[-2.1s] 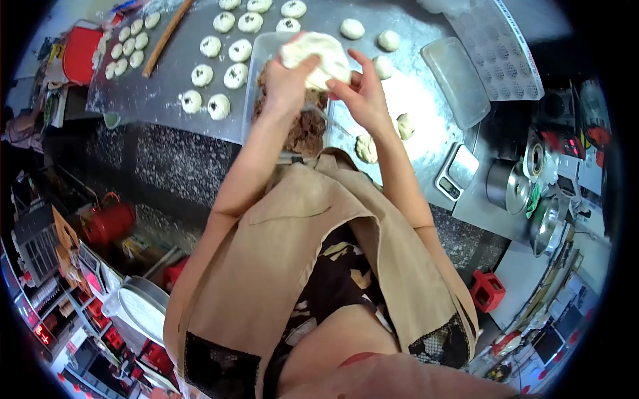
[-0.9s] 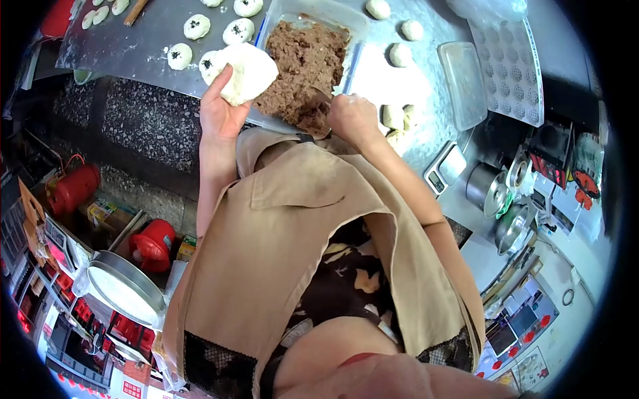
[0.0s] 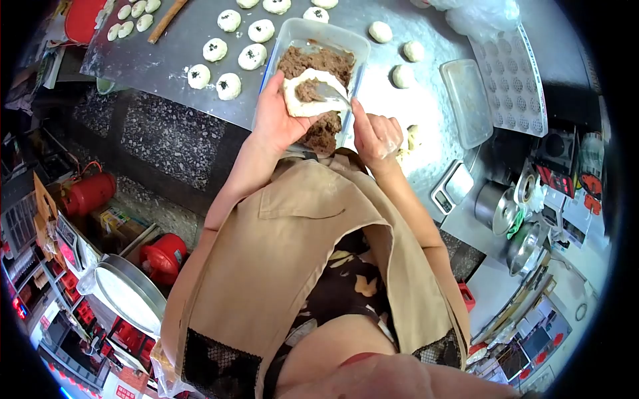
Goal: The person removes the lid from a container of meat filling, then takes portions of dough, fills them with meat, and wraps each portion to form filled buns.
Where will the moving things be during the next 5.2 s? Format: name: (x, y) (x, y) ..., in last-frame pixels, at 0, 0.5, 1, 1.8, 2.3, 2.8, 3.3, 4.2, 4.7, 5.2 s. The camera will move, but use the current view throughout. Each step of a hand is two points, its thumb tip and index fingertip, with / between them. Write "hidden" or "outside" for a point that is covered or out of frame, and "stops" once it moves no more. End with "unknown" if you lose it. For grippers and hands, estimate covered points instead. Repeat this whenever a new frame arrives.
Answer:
white dough portion for a meat bun: (313, 93) (301, 82) (322, 104) (347, 99) (362, 90) (364, 102) (370, 97) (364, 131) (361, 125) (403, 104)
metal spoon: (336, 95) (345, 110) hidden hidden hidden hidden hidden hidden hidden hidden
left hand: (279, 72)/(312, 69) (277, 74)/(296, 65) (321, 89)/(331, 81) (341, 87)/(345, 56) (384, 137)/(344, 51) (381, 144)/(352, 41) (362, 114)/(348, 45) (388, 175)/(378, 110) (384, 140)/(399, 98) (416, 106)/(398, 93)
right hand: (363, 117)/(358, 100) (351, 113)/(353, 88) (349, 116)/(353, 107) (369, 111)/(372, 90) (365, 131)/(391, 72) (365, 133)/(373, 97) (370, 135)/(404, 98) (377, 151)/(387, 126) (435, 123)/(433, 82) (436, 93)/(400, 56)

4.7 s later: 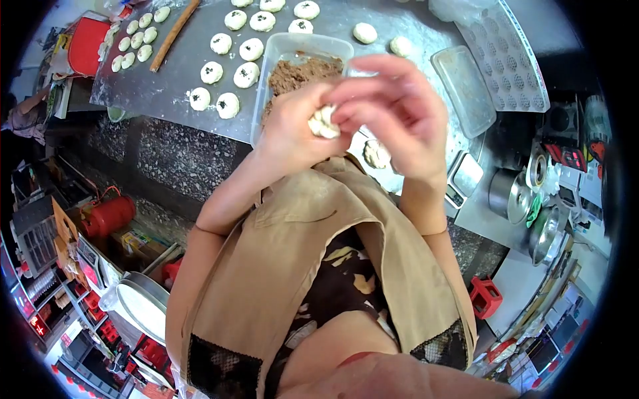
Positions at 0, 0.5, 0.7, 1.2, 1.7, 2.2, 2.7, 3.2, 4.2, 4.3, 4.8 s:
white dough portion for a meat bun: (324, 122) (365, 95) (379, 103) (389, 107) (391, 114) (393, 119) (389, 75) (367, 57) hidden hidden hidden
white dough portion for a meat bun: (413, 132) (413, 132) (413, 132) (413, 132) (413, 132) (413, 132) (413, 132) (413, 132) (366, 72) (364, 72) (346, 59)
left hand: (351, 133)/(355, 89) (380, 94)/(353, 84) (399, 145)/(354, 36) (395, 138)/(401, 63) (394, 124)/(407, 100) (384, 105)/(413, 85) (376, 65)/(365, 27) (294, 63)/(286, 45) (406, 89)/(387, 52) (401, 86)/(384, 52) (355, 56)/(357, 33)
right hand: (383, 103)/(373, 64) (399, 77)/(359, 50) (397, 79)/(358, 55) (406, 89)/(376, 68) (412, 92)/(384, 69) (408, 97)/(384, 76) (400, 61)/(387, 53) (386, 56)/(390, 52) (416, 74)/(403, 68) (418, 73)/(403, 68) (418, 72)/(397, 54)

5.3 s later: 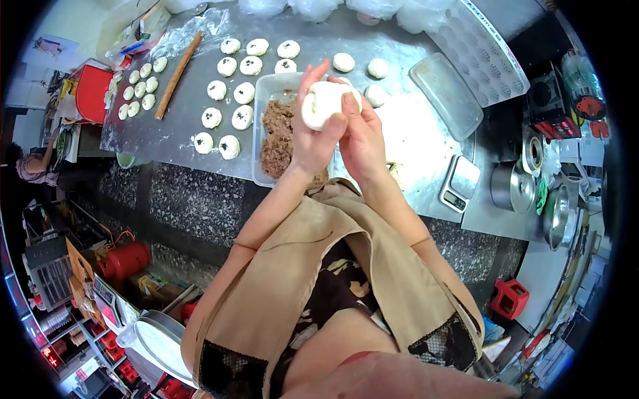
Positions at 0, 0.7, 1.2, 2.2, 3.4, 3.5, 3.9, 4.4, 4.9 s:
white dough portion for a meat bun: (329, 105) (335, 95) (340, 104) (334, 94) (329, 89) (326, 83) (325, 85) (321, 100) (323, 95)
left hand: (340, 112)/(326, 69) (343, 102)/(321, 67) (329, 107)/(324, 67) (325, 90)/(325, 68) (330, 85)/(328, 66) (328, 79)/(326, 64) (321, 79)/(321, 67) (316, 92)/(311, 77) (318, 93)/(310, 70)
right hand: (351, 92)/(329, 83) (355, 97)/(340, 86) (352, 99)/(341, 89) (338, 95)/(336, 77) (345, 90)/(341, 77) (343, 85)/(339, 73) (341, 84)/(339, 73) (330, 90)/(330, 85) (332, 86)/(328, 83)

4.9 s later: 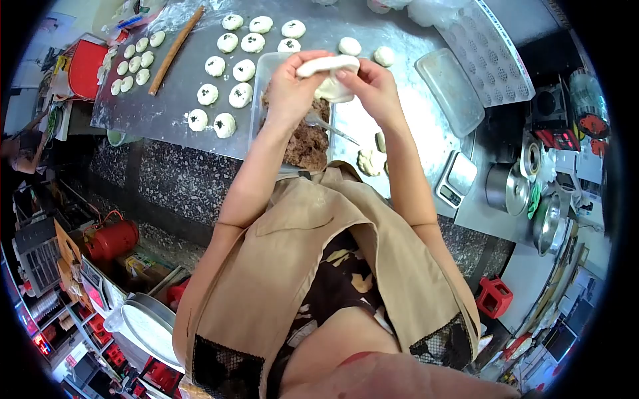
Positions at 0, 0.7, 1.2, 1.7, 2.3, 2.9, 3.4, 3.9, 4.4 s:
metal spoon: (332, 129) (332, 129) (332, 129) (332, 129) (317, 111) (315, 134) (313, 130) (310, 122) (316, 122)
white dough portion for a meat bun: (329, 77) (330, 78) (320, 92) (256, 109) (247, 147) (249, 150) (259, 143) (288, 126) (271, 115)
left hand: (330, 73)/(322, 50) (328, 75)/(327, 57) (315, 89)/(314, 79) (256, 105)/(251, 97) (233, 141)/(244, 134) (236, 147)/(245, 136) (237, 135)/(256, 124) (256, 111)/(286, 102) (233, 107)/(263, 93)
right hand: (345, 68)/(340, 64) (343, 73)/(344, 61) (328, 99)/(330, 94) (327, 129)/(332, 106) (331, 126)/(331, 121) (318, 139)/(324, 142) (324, 139)/(320, 141) (337, 138)/(322, 123) (317, 124)/(315, 107)

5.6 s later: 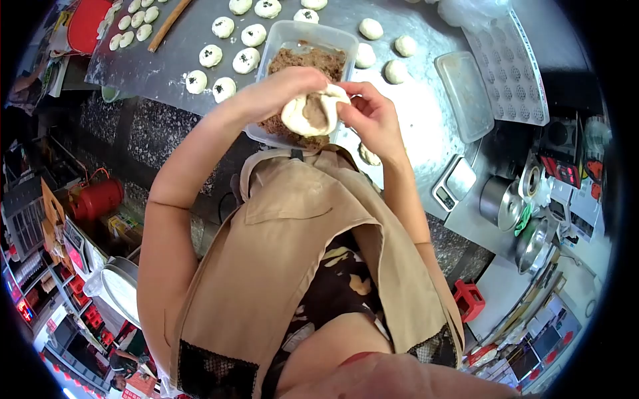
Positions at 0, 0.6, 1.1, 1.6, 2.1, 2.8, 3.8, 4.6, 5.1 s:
white dough portion for a meat bun: (313, 111) (325, 97) (322, 121) (319, 133) (335, 109) (370, 109) (363, 105) (381, 97) (381, 97)
white dough portion: (396, 134) (396, 134) (396, 134) (396, 134) (396, 134) (396, 134) (396, 134) (396, 134) (398, 113)
left hand: (323, 82)/(335, 87) (352, 147)/(326, 62) (351, 130)/(321, 39) (352, 147)/(347, 58) (376, 100)/(371, 78) (406, 129)/(433, 83) (420, 116)/(419, 66) (350, 50)/(339, 29) (374, 106)/(374, 72)
right hand: (339, 107)/(338, 91) (362, 111)/(371, 95) (357, 127)/(349, 99) (356, 125)/(357, 114) (401, 89)/(365, 73) (411, 96)/(396, 75) (415, 98)/(397, 80) (394, 94)/(402, 96) (395, 121)/(406, 111)

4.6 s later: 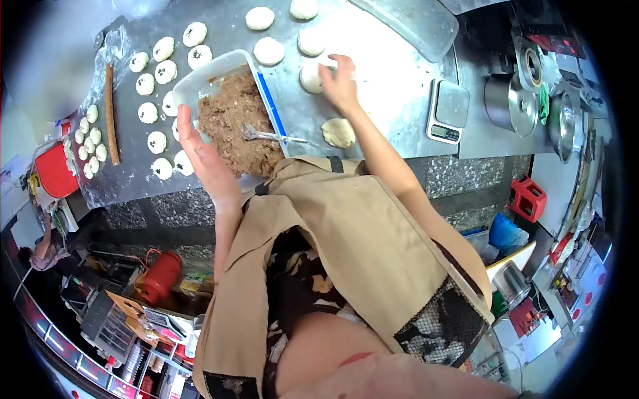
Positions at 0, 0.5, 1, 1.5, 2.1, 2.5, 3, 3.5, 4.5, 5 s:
white dough portion: (361, 103) (325, 101) (215, 195) (184, 193) (193, 181) (203, 179) (205, 171) (218, 161) (219, 146) (220, 137)
left hand: (187, 142)/(181, 107) (269, 141)/(247, 107) (183, 177)/(211, 129) (149, 188)/(140, 134) (168, 171)/(180, 115) (190, 161)/(172, 122) (199, 140)/(190, 116) (214, 141)/(202, 117) (219, 123)/(207, 108) (219, 113)/(216, 97)
right hand: (318, 71)/(330, 66) (324, 111)/(331, 91) (261, 157)/(255, 107) (225, 105)/(208, 107) (216, 138)/(198, 126) (224, 134)/(216, 112) (221, 159)/(211, 98) (241, 126)/(229, 111) (241, 121)/(237, 107) (235, 113)/(237, 95)

